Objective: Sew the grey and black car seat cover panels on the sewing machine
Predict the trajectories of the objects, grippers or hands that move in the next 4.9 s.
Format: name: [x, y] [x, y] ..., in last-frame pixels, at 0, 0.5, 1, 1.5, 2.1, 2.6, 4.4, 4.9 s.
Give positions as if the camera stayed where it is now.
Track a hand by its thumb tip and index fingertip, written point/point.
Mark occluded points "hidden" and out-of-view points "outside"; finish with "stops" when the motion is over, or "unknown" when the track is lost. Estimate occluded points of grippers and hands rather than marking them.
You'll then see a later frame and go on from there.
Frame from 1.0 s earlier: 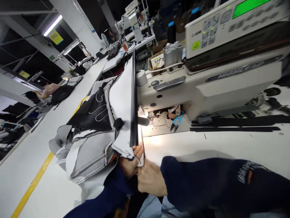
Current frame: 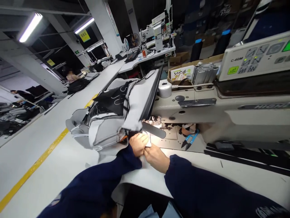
grey and black car seat cover: [113, 113] [112, 121] [112, 122] [110, 122] [120, 110] [128, 110] [117, 116] [119, 113]
left hand: [145, 143]/[148, 139] [138, 156]/[136, 157] [144, 151]/[150, 147] [141, 149]/[147, 149] [141, 147]/[147, 147] [140, 150]/[150, 146] unknown
right hand: [146, 151]/[144, 152] [144, 168]/[141, 157] [146, 170]/[141, 162] [150, 153]/[148, 152] [146, 149]/[148, 149] [147, 152]/[149, 156] [149, 149]/[148, 152] [146, 146]/[146, 141]

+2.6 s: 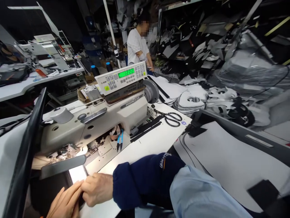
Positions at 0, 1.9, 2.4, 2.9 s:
grey and black car seat cover: [16, 167] outside outside outside
right hand: [86, 192]/[91, 194] [89, 186]/[89, 190] [82, 187]/[81, 180] [84, 182]/[81, 180]

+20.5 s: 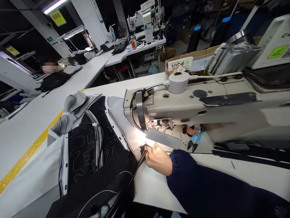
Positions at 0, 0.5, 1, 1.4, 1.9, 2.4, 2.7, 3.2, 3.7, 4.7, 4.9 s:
grey and black car seat cover: [93, 154] [90, 153] [86, 151] [88, 145] [86, 148] [87, 147] [91, 139] [91, 137] stops

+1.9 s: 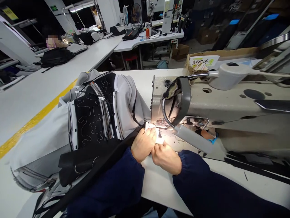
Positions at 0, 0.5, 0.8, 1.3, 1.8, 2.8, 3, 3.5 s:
grey and black car seat cover: [91, 133] [91, 133] [97, 125] stops
left hand: [155, 138]/[156, 132] [156, 139]/[157, 134] [156, 138]/[157, 135] [154, 139]/[154, 137] [156, 139]/[158, 136] [156, 140]/[155, 139] [154, 133]/[153, 135] [155, 139]/[154, 140]

